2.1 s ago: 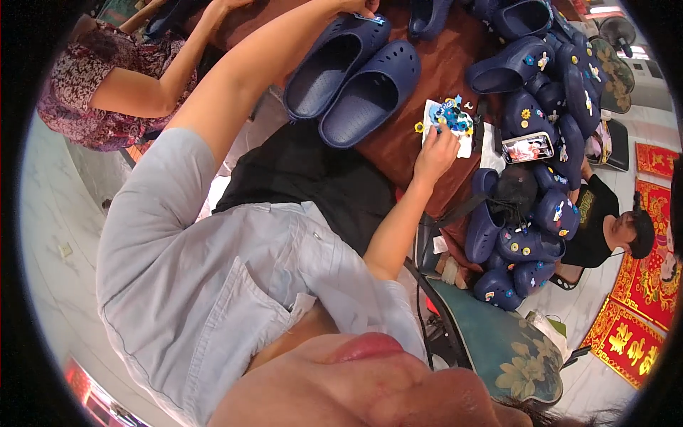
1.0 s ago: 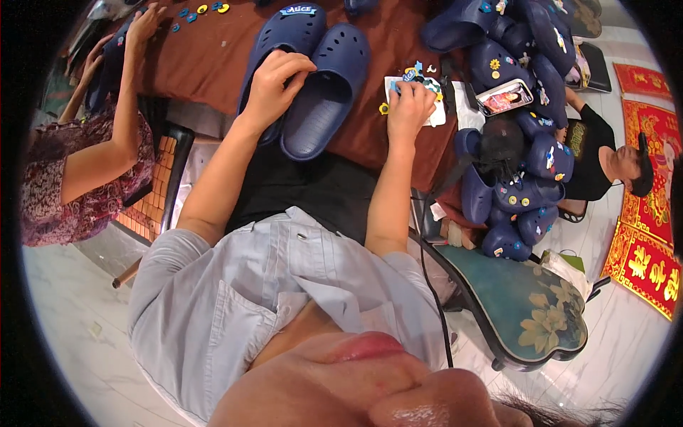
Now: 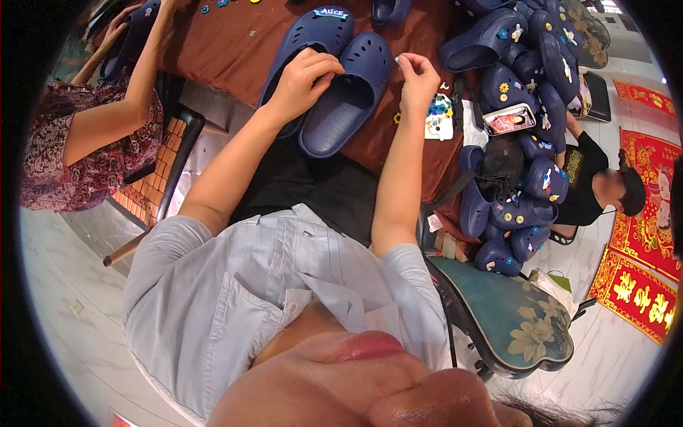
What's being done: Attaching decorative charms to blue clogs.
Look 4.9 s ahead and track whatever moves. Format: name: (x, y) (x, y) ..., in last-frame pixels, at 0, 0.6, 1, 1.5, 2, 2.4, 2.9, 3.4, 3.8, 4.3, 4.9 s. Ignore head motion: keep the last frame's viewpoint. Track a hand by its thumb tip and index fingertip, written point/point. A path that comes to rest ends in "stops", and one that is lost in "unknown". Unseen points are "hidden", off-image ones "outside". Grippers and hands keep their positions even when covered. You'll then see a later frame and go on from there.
white cartoon character charm: hidden hidden (441, 119) (424, 76) (379, 46) (376, 47) (378, 46) (379, 44) (377, 43) stops
left hand: (333, 75)/(341, 69) (332, 73)/(339, 68) (331, 74)/(340, 68) (332, 74)/(341, 68) (332, 75)/(342, 69) (335, 74)/(343, 67) (337, 72)/(344, 63) (339, 74)/(346, 64) (335, 76)/(350, 64) (336, 78)/(354, 60) (336, 75)/(355, 58)
right hand: (401, 59)/(403, 58) (434, 109)/(438, 108) (430, 122)/(442, 116) (420, 80)/(431, 78) (383, 48)/(397, 43) (379, 46)/(391, 36) (377, 45)/(387, 35) (381, 41)/(383, 38) (379, 42)/(383, 37) (375, 43)/(382, 35) (373, 43)/(383, 35)

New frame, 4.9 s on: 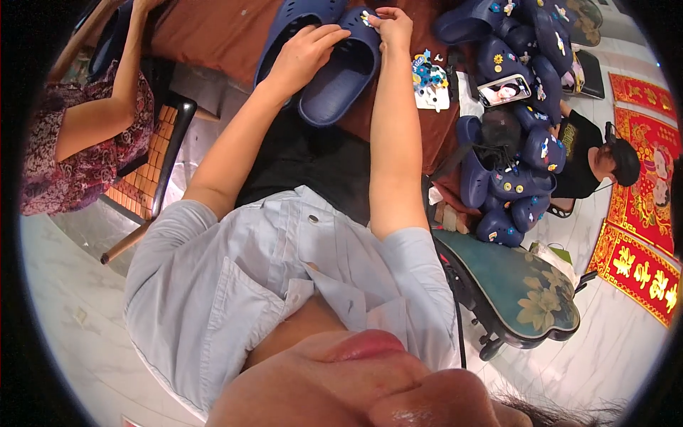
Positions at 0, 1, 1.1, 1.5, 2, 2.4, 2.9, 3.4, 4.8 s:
blue Alice banner charm: hidden hidden hidden hidden hidden hidden (420, 73) (419, 62) (269, 0)
left hand: (330, 50)/(350, 33) (328, 49)/(347, 34) (326, 49)/(345, 34) (328, 50)/(347, 36) (326, 49)/(347, 33) (326, 51)/(346, 36) (325, 52)/(346, 38) (325, 54)/(346, 38) (262, 11)/(258, 9)
right hand: (365, 19)/(375, 12) (369, 17)/(377, 12) (368, 14)/(375, 10) (367, 13)/(373, 11) (363, 12)/(371, 8) (427, 49)/(435, 46) (412, 82)/(423, 78) (409, 74)/(413, 68) (301, 76)/(312, 61)

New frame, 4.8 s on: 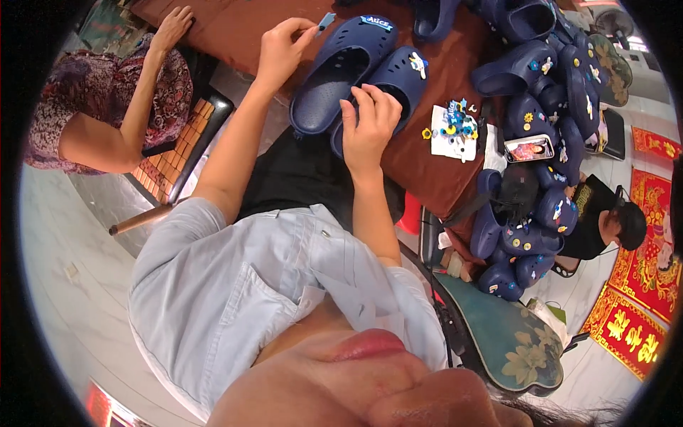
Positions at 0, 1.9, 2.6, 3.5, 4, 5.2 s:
blue Alice banner charm: (326, 21) (353, 25) stops
yellow flower charm: (427, 133) (427, 133) (428, 127) (384, 113) (320, 38) (343, 42)
left hand: (317, 31)/(313, 28) (333, 33)/(344, 24) (360, 105)/(376, 99) (373, 119)/(382, 103) (324, 45)/(318, 41) (329, 51)/(338, 44)
right hand: (343, 105)/(356, 92) (346, 105)/(353, 93) (422, 132)/(429, 126) (395, 118)/(396, 113) (377, 110)/(379, 110) (366, 110)/(368, 108)

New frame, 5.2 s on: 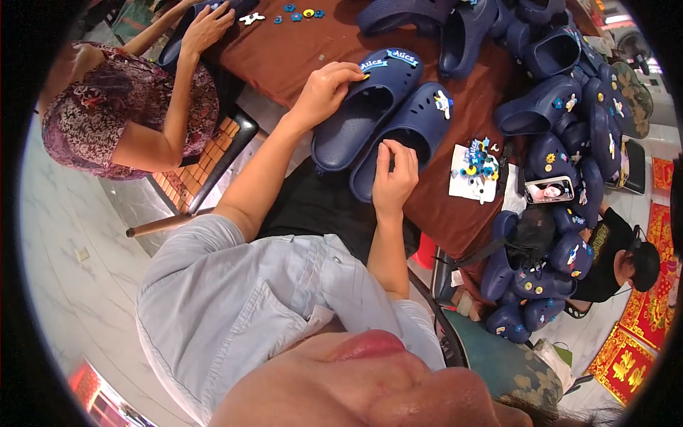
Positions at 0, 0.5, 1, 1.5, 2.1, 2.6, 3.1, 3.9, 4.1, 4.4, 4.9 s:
small blue flower charm: hidden hidden (453, 173) (452, 167) (458, 152) (425, 79) (414, 75) (411, 76) stops
navy blue clog: (365, 107) (365, 107) (365, 107) (365, 107) (370, 94) stops
left hand: (351, 84)/(360, 77) (345, 85)/(363, 76) (357, 106)/(372, 98) (376, 136)/(390, 128) (408, 97)/(388, 79) (401, 108)/(396, 104) (403, 110)/(395, 107) (399, 109)/(393, 105) (400, 108)/(393, 103) (399, 107)/(393, 100) (398, 106)/(387, 102)
right hand: (384, 147)/(387, 145) (379, 144)/(385, 139) (448, 169)/(458, 164) (446, 167)/(453, 164) (457, 154)/(463, 151) (428, 80)/(432, 76) (417, 80)/(421, 74) (410, 87)/(404, 69) (410, 86)/(407, 68) (407, 88)/(408, 67) (451, 146)/(463, 139)

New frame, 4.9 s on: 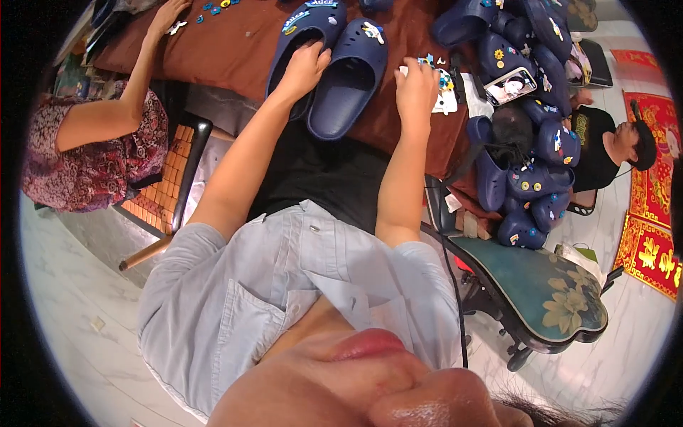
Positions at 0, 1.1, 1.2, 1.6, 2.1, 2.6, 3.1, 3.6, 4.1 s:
right hand: (397, 72)/(406, 61) (475, 76)/(495, 95) (481, 76)/(496, 93) (458, 68)/(481, 70) (475, 73)/(497, 91) (465, 68)/(498, 80) (478, 65)/(511, 75) (457, 67)/(490, 73) (446, 73)/(450, 66)

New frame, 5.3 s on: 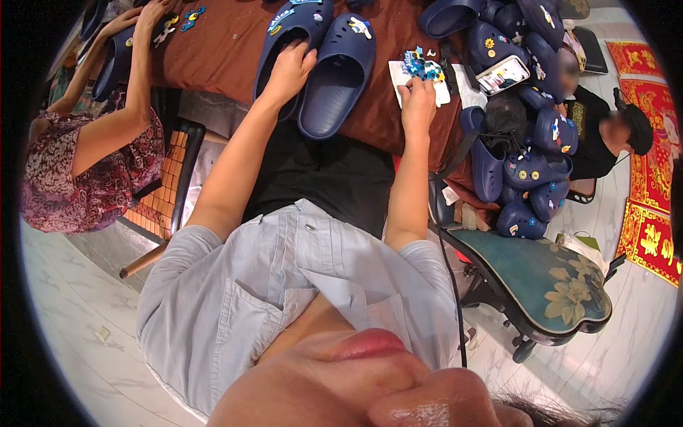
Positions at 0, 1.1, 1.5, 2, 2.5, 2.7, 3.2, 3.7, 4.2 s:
small purple charm: (407, 85) (448, 84) (467, 67) (397, 55) (372, 78) (372, 80) (371, 80) (372, 77) (379, 53)
right hand: (401, 89)/(410, 88) (458, 77)/(479, 75) (474, 62)/(493, 76) (408, 51)/(405, 46) (377, 74)/(377, 71) (376, 76)/(376, 73) (377, 82)/(375, 81) (375, 85)/(376, 77) (383, 60)/(385, 56)

